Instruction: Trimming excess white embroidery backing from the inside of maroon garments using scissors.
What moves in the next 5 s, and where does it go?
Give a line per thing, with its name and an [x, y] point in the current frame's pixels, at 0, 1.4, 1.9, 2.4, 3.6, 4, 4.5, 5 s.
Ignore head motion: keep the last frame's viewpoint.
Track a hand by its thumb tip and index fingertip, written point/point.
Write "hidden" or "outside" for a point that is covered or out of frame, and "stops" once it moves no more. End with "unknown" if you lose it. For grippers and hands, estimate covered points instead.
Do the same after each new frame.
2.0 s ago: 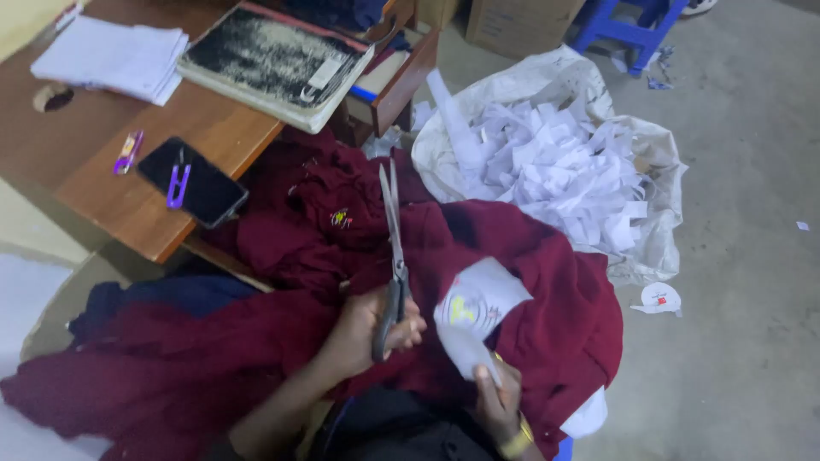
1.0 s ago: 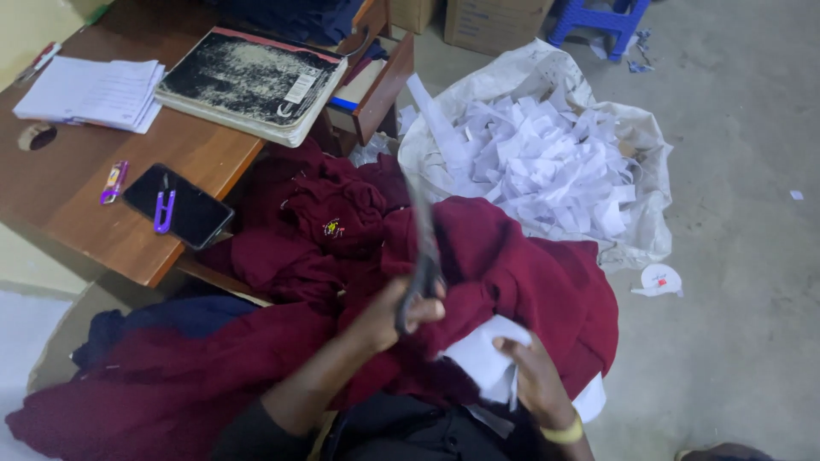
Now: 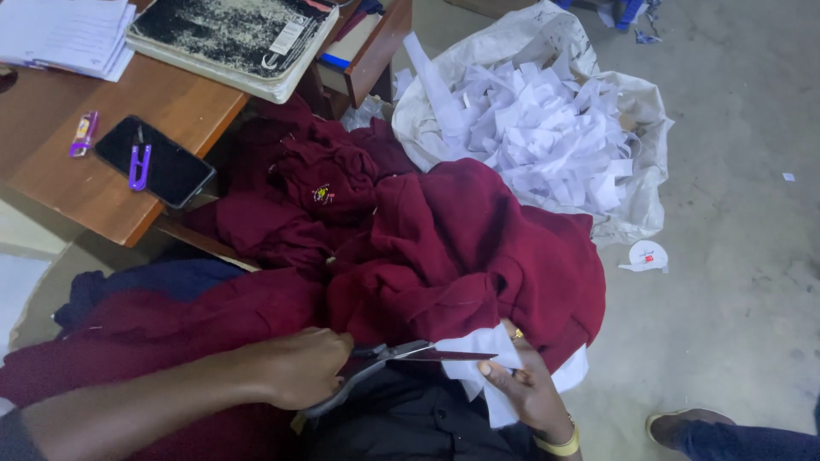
black-handled scissors: [387, 355] [486, 255] [199, 219] hidden [431, 224] [488, 272] [432, 216] [474, 254]
maroon sweater: [468, 262] [470, 266] [407, 266] [257, 344] [185, 328] stops
maroon sweater: hidden hidden hidden [462, 276] [469, 269] [472, 269] [473, 268] [438, 261]
white backing scraps: [487, 369] [484, 367] [562, 391] [563, 338] [518, 354] [516, 345] [513, 333] [563, 287]
left hand: [336, 375]/[331, 374] [476, 308]/[450, 240] [247, 275]/[226, 261] [125, 297]/[118, 274] [456, 292]/[459, 270] [480, 340]/[497, 318] [443, 247]/[431, 237] [469, 290]/[461, 280]
right hand: [480, 361]/[482, 341] [483, 364]/[472, 344] [577, 346]/[549, 361] [558, 278]/[589, 283] [492, 328]/[483, 326] [502, 308]/[501, 307] [513, 312]/[521, 315] [584, 259]/[577, 265]

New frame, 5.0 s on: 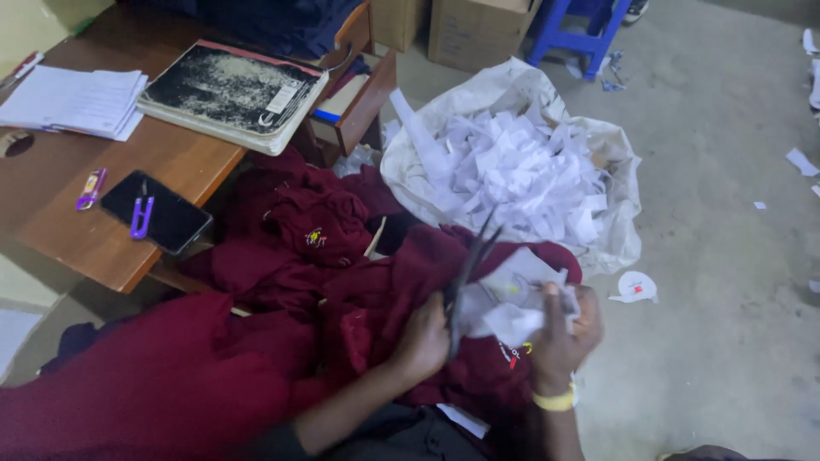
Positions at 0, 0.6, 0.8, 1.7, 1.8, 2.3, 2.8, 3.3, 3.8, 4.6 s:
black-handled scissors: [457, 287] [427, 268] [446, 265] [390, 209] [340, 165] [479, 264] [506, 287] [502, 282] [518, 271] [385, 276]
maroon sweater: [423, 295] [460, 321] [461, 309] [454, 311] [458, 307] [443, 300] [443, 293] [427, 284] [444, 283] [438, 266]
white backing scraps: [538, 314] [537, 363] [515, 379] [498, 376] [512, 379] [486, 359] [475, 357] [570, 403] [516, 330] hidden
left hand: [455, 322]/[447, 313] [454, 310]/[450, 294] [455, 325]/[465, 315] [381, 219]/[385, 207] [329, 188]/[318, 191] [477, 301]/[467, 290] [474, 308]/[474, 299] [488, 301]/[479, 293] [493, 293]/[488, 286] [402, 312]/[391, 308]
right hand: [555, 286]/[550, 292] [549, 312]/[521, 307] [511, 345]/[515, 315] [505, 340]/[516, 364] [525, 340]/[524, 327] [488, 324]/[492, 341] [483, 325]/[477, 328] [584, 404]/[596, 403] [515, 294]/[513, 292] [608, 217]/[589, 223]

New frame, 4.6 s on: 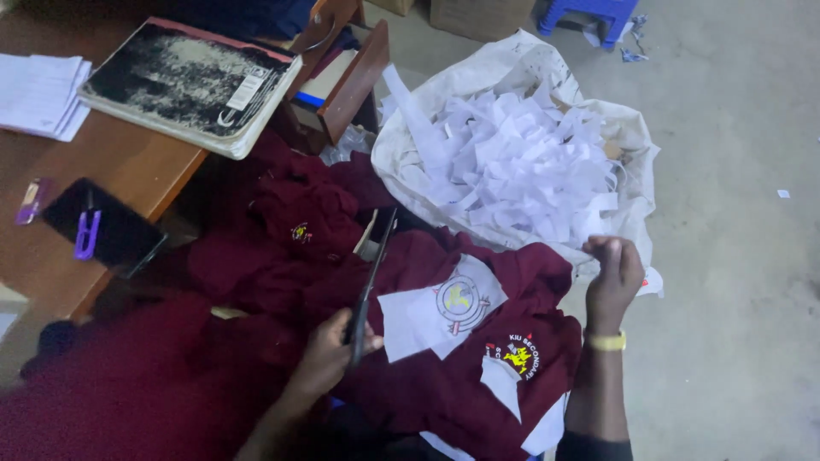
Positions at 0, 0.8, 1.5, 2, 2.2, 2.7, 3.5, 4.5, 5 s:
black-handled scissors: [364, 300] [435, 366] [417, 415] [410, 400] [422, 404] [437, 383] [452, 238] [458, 334] [409, 310]
maroon sweater: [423, 288] [423, 306] [440, 314] [412, 310] [413, 305] [420, 303] [431, 311] [429, 310] [460, 320]
white backing offcut: [407, 323] [492, 306] [524, 335] [498, 357] [494, 362] [488, 371] [458, 418] [490, 424] [510, 443]
left hand: [381, 341]/[369, 336] [436, 407]/[430, 401] [395, 453]/[386, 445] [383, 455]/[379, 438] [408, 450]/[398, 453] [425, 435]/[419, 431] [451, 271]/[452, 264] [476, 409]/[449, 383] [419, 354]/[406, 345]
right hand: [617, 240]/[595, 243] [491, 310]/[508, 338] [524, 347]/[518, 358] [479, 368]/[468, 401] [470, 376]/[459, 410] [457, 390]/[447, 405] [454, 373]/[449, 353] [508, 399]/[510, 390] [514, 411]/[494, 406]

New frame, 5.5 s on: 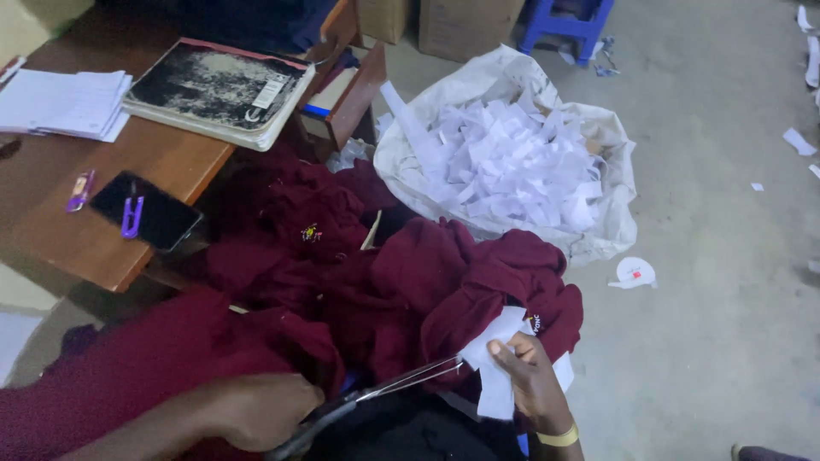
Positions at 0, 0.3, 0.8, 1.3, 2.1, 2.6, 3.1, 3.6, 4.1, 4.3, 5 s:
black-handled scissors: [359, 397] [380, 395] [400, 385] [418, 357] [52, 302] [292, 271] [436, 252] [431, 244] [505, 314] [554, 301] [500, 313]
maroon sweater: [442, 288] [443, 286] [442, 286] [431, 279] [279, 292] [243, 311] stops
maroon sweater: [551, 323] [551, 323] [551, 323] [551, 323] [551, 323] [551, 323] [551, 323] [551, 323] [473, 279] [480, 284] [494, 304]
white backing offcut: [495, 369] [491, 377] [468, 391] [443, 376] [558, 357] [522, 316] hidden hidden hidden hidden hidden
left hand: [309, 441]/[293, 445] [326, 447]/[313, 443] [362, 413]/[347, 419] [391, 386]/[373, 394] [116, 325]/[113, 310] outside [442, 295]/[432, 289] [443, 292]/[436, 287] [505, 358]/[495, 336] [545, 352]/[524, 307] [483, 376]/[490, 359]
right hand: [491, 339]/[499, 362] [487, 347]/[495, 367] [458, 367]/[487, 395] [428, 369]/[442, 383] [554, 347]/[548, 345] [520, 303]/[510, 314] [565, 155]/[553, 169] [552, 207]/[546, 202] [552, 310]/[558, 316] [579, 316]/[572, 321] [496, 301]/[493, 316]

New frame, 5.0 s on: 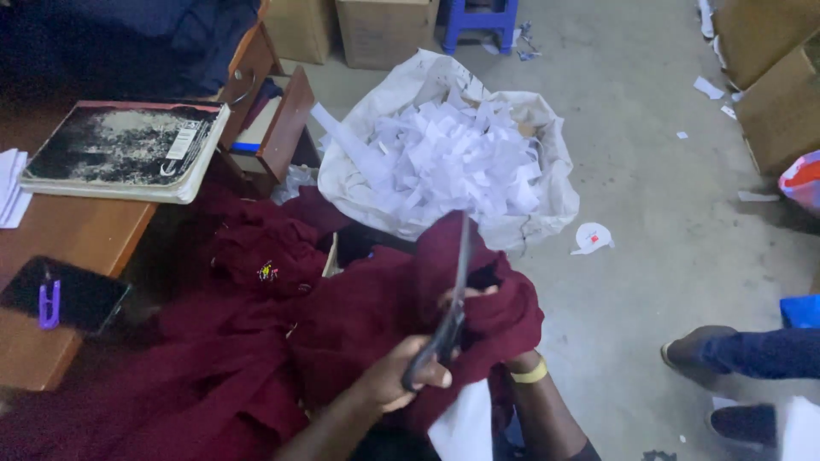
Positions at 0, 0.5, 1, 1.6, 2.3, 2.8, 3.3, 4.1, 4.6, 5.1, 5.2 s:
black-handled scissors: [455, 311] [363, 272] [390, 262] [439, 287] [424, 262] [391, 268] [418, 276] [460, 283] [353, 274] [513, 301] [516, 305]
maroon sweater: [423, 314] [430, 312] [431, 313] [392, 315] [394, 308] [382, 309] [383, 300] [380, 303] [409, 308] [402, 306] [402, 309]
white backing strips: hidden hidden hidden hidden hidden hidden hidden hidden [368, 306] [463, 386] [462, 386]
left hand: [449, 378]/[455, 358] [394, 292]/[379, 286] [387, 295]/[381, 286] [449, 311]/[435, 308] [417, 304]/[408, 295] [430, 298]/[414, 289] [432, 325]/[409, 309] [435, 320]/[430, 301] [384, 306]/[368, 276] [491, 337]/[484, 316] [491, 337]/[485, 317]
right hand: [446, 302]/[449, 315] [504, 323]/[515, 338] [544, 292]/[537, 297] [542, 305]/[544, 328] [506, 321]/[510, 306] [502, 306]/[498, 307] [500, 350]/[494, 335] [481, 353]/[499, 378] [478, 339]/[471, 333] [507, 337]/[523, 361] [506, 337]/[522, 362]

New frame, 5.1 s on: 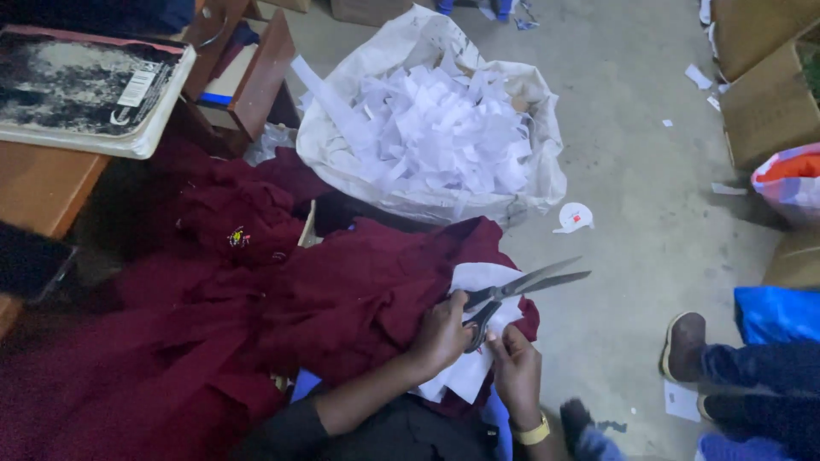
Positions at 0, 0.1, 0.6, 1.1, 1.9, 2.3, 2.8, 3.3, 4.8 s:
black-handled scissors: [497, 293] [500, 297] [439, 267] [412, 207] [446, 195] [521, 308] [403, 237] [425, 237] [406, 349]
maroon sweater: [384, 295] [384, 297] [387, 295] [376, 281] [402, 295] [389, 290] [413, 298] [398, 297] [380, 289]
white backing strips: [442, 378] [441, 378] [529, 312] [448, 214] [495, 169] stops
left hand: [473, 328]/[467, 307] [473, 329]/[468, 308] [467, 302]/[452, 292] [440, 248]/[428, 233] [450, 238]/[445, 225] [499, 318]/[491, 311] [410, 274]/[381, 266] [435, 274]/[422, 266] [380, 387]/[374, 384]
right hand: [490, 331]/[504, 355] [490, 331]/[503, 357] [517, 316]/[507, 313] [457, 210]/[459, 222] [459, 302]/[447, 313] [514, 303]/[485, 305] [504, 324]/[505, 295] [473, 330]/[464, 279] [473, 332]/[472, 282]

